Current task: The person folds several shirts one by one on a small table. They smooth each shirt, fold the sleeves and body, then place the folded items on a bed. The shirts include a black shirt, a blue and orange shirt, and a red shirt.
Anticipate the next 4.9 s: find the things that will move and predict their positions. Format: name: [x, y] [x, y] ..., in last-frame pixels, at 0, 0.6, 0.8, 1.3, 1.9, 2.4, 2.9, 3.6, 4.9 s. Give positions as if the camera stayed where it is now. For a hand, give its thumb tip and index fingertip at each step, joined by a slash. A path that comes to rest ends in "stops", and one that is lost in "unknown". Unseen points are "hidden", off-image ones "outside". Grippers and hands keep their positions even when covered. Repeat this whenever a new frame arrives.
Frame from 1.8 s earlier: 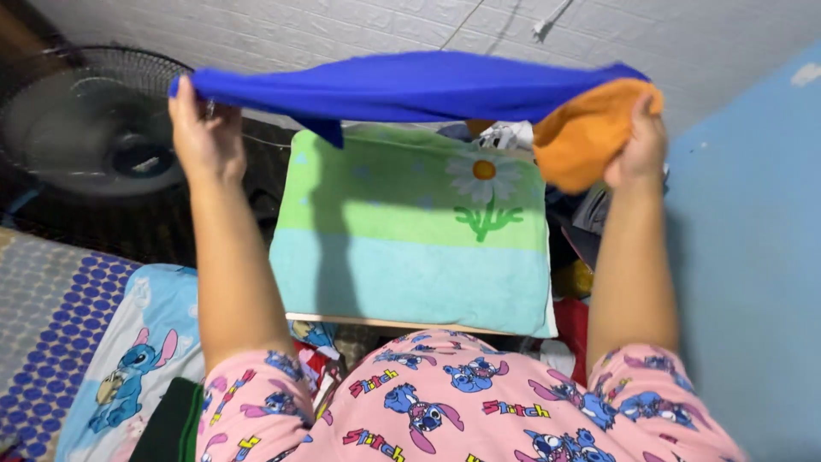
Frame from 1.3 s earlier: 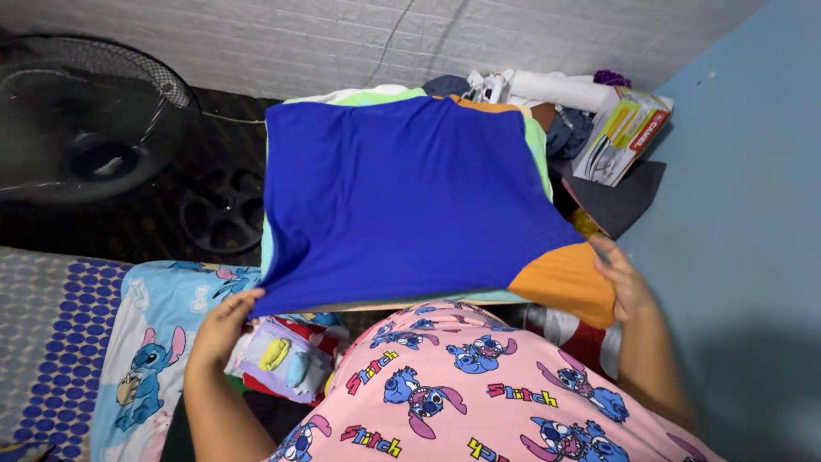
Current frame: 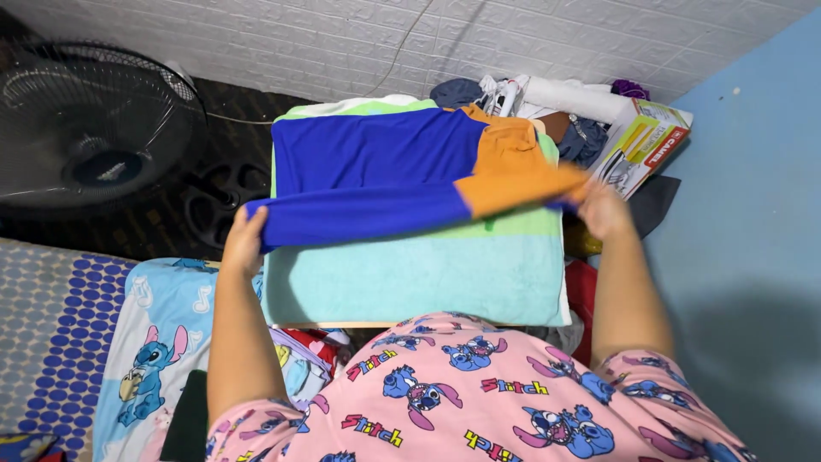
blue and orange shirt: [410, 180] [405, 151] [418, 151] [411, 127] [419, 151] [419, 171] [421, 202] [430, 207] [423, 207]
left hand: [263, 208]/[269, 202] [205, 167]/[213, 168] [184, 150]/[189, 145] [218, 87]/[226, 81] [262, 192]/[270, 190] [268, 239]/[282, 235] [293, 209]/[278, 212] [336, 156]/[316, 168] [360, 175]/[341, 152]
right hand: [589, 183]/[575, 178] [622, 148]/[609, 145] [670, 137]/[667, 133] [613, 76]/[610, 62] [582, 182]/[575, 177] [580, 224]/[564, 220] [564, 216]/[565, 216] [552, 123]/[566, 121] [519, 171]/[525, 151]

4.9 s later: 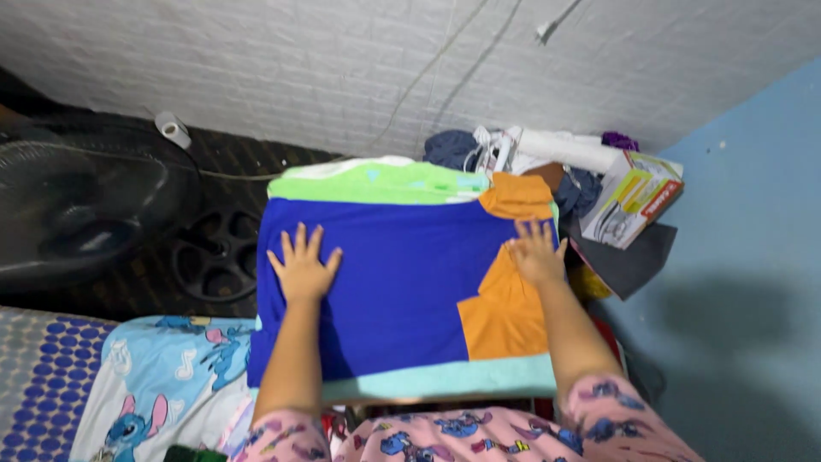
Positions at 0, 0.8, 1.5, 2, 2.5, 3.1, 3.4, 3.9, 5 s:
blue and orange shirt: [408, 285] [405, 257] [407, 268] [426, 279] [423, 281] [410, 263] [415, 259] [406, 246] [385, 271]
left hand: [342, 253]/[322, 229] [279, 313]/[263, 305] [274, 307]/[261, 305] [303, 334]/[293, 328] [291, 318]/[282, 309] [284, 286]/[275, 282] [291, 291]/[268, 282] [298, 283]/[272, 266] [441, 323]/[453, 315]
right hand: [507, 246]/[512, 224] [562, 306]/[563, 302] [461, 302]/[458, 299] [308, 290]/[308, 282] [368, 296]/[361, 291] [540, 273]/[552, 266] [544, 270]/[560, 266] [509, 295]/[521, 275] [530, 334]/[523, 329]

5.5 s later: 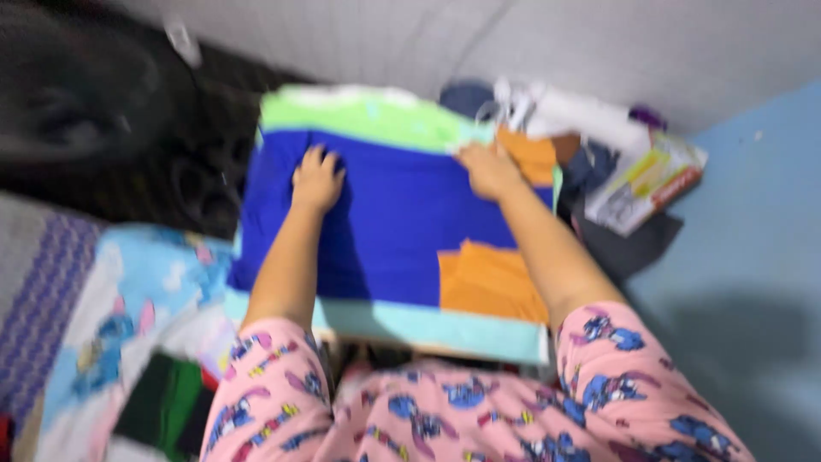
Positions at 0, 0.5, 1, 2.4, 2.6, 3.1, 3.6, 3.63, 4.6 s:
blue and orange shirt: [398, 225] [403, 226] [389, 214] [360, 211] [356, 209] [353, 216] [348, 215] [348, 214] [342, 224]
left hand: [341, 173]/[333, 157] [290, 142]/[278, 143] [262, 110]/[260, 104] [330, 225]/[330, 212] [444, 246]/[456, 212] [433, 210]/[445, 202] [438, 270]/[461, 258] [438, 270]/[461, 259] [432, 280]/[460, 255]
right hand: [474, 170]/[459, 156] [509, 148]/[505, 143] [542, 134]/[540, 130] [477, 266]/[481, 257] [475, 245]/[478, 236] [496, 194]/[492, 182] [510, 183]/[501, 170] [512, 180]/[500, 170] [513, 191]/[514, 201]

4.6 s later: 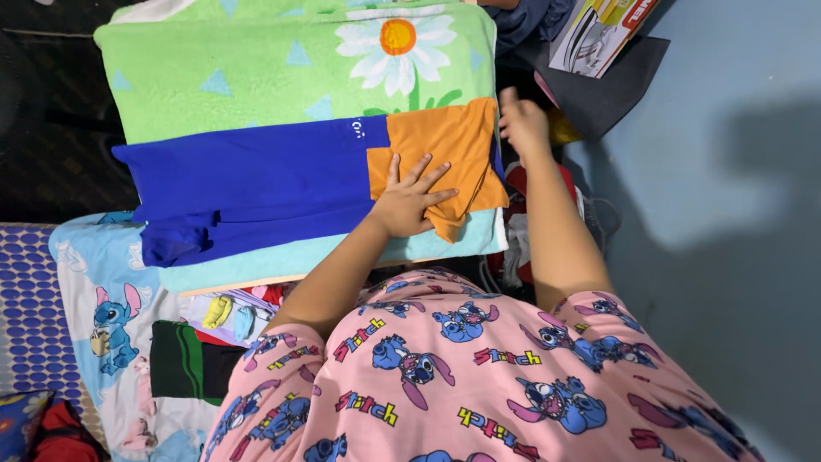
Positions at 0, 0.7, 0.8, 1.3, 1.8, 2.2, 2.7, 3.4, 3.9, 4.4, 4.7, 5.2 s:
blue and orange shirt: [314, 182] [313, 175] [313, 176] [315, 174] [311, 169] [313, 168] [315, 180] [320, 182] [320, 178] [341, 174] [356, 173] [357, 183]
left hand: [428, 225]/[455, 192] [429, 175]/[429, 171] [427, 181]/[429, 171] [411, 164]/[399, 152] [406, 148]/[393, 146] [407, 142]/[398, 137] [419, 154]/[412, 149] [409, 143]/[399, 142] [422, 178]/[423, 152] [281, 223]/[268, 220] [275, 214]/[244, 203] [287, 215]/[272, 195]
right hand: [505, 100]/[507, 112] [464, 182]/[471, 153] [472, 167]/[470, 153] [475, 150]/[480, 153] [482, 117]/[478, 126] [464, 126]/[472, 129] [481, 98]/[489, 108] [480, 142]/[492, 144] [437, 161]/[447, 125] [296, 206]/[278, 192] [260, 184]/[244, 172] [265, 161]/[271, 157]

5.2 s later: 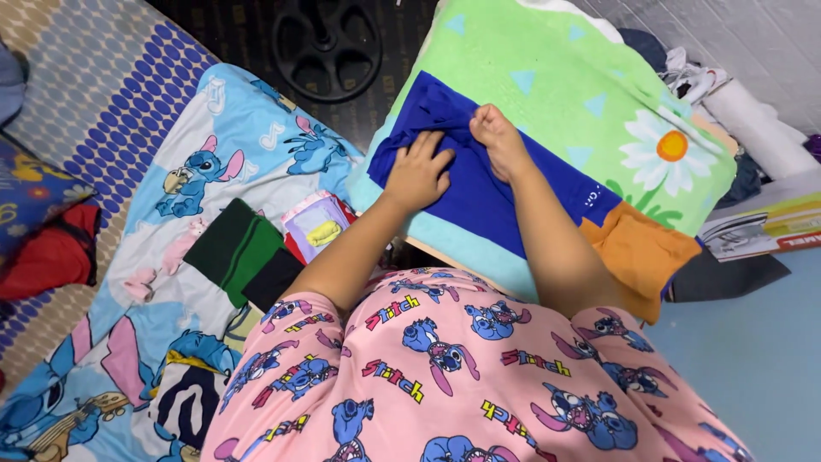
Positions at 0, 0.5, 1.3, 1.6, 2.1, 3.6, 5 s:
blue and orange shirt: [532, 196] [537, 196] [543, 192] [541, 189] [553, 196] [577, 217] [650, 241]
left hand: [447, 176]/[449, 151] [452, 162]/[436, 130] [412, 136]/[391, 129] [400, 117]/[393, 126] [423, 124]/[415, 102] [477, 171]/[456, 169] [564, 188]/[557, 199]
right hand: [469, 121]/[476, 121] [451, 112]/[451, 113] [489, 203]/[496, 179] [451, 182]/[460, 148] [425, 165]/[428, 128] [521, 179]/[560, 150] [715, 259]/[700, 240]

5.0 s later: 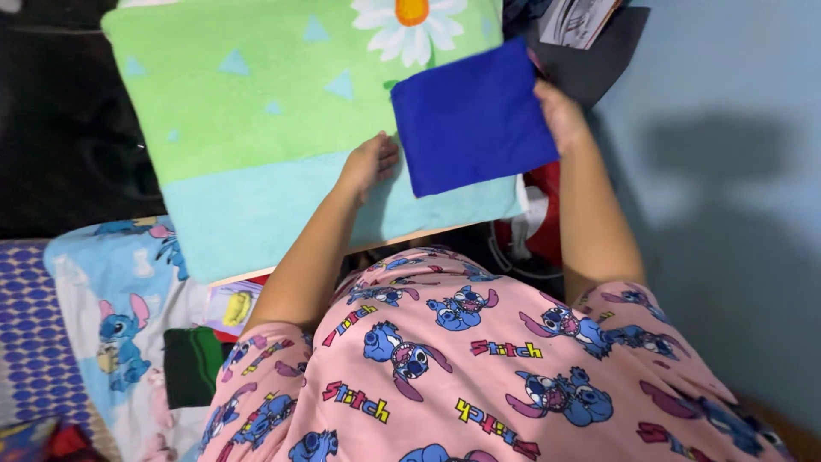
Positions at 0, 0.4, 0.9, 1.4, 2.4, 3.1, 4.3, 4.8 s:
blue and orange shirt: [475, 118] [469, 120] [433, 139] [428, 135] [436, 139] [396, 116] [396, 111] [388, 112]
left hand: [379, 134]/[392, 144] [415, 105]/[410, 119] [367, 140]/[344, 122] [421, 92]/[415, 83] [434, 91]/[420, 91] [343, 145]/[342, 143] [371, 156]/[352, 147] [343, 180]/[345, 165]
right hand: [528, 91]/[509, 84] [528, 102]/[520, 99] [501, 141]/[508, 127] [472, 180]/[465, 189] [464, 152]/[458, 145] [453, 137]/[453, 132] [432, 125]/[434, 132] [434, 146]/[444, 144]

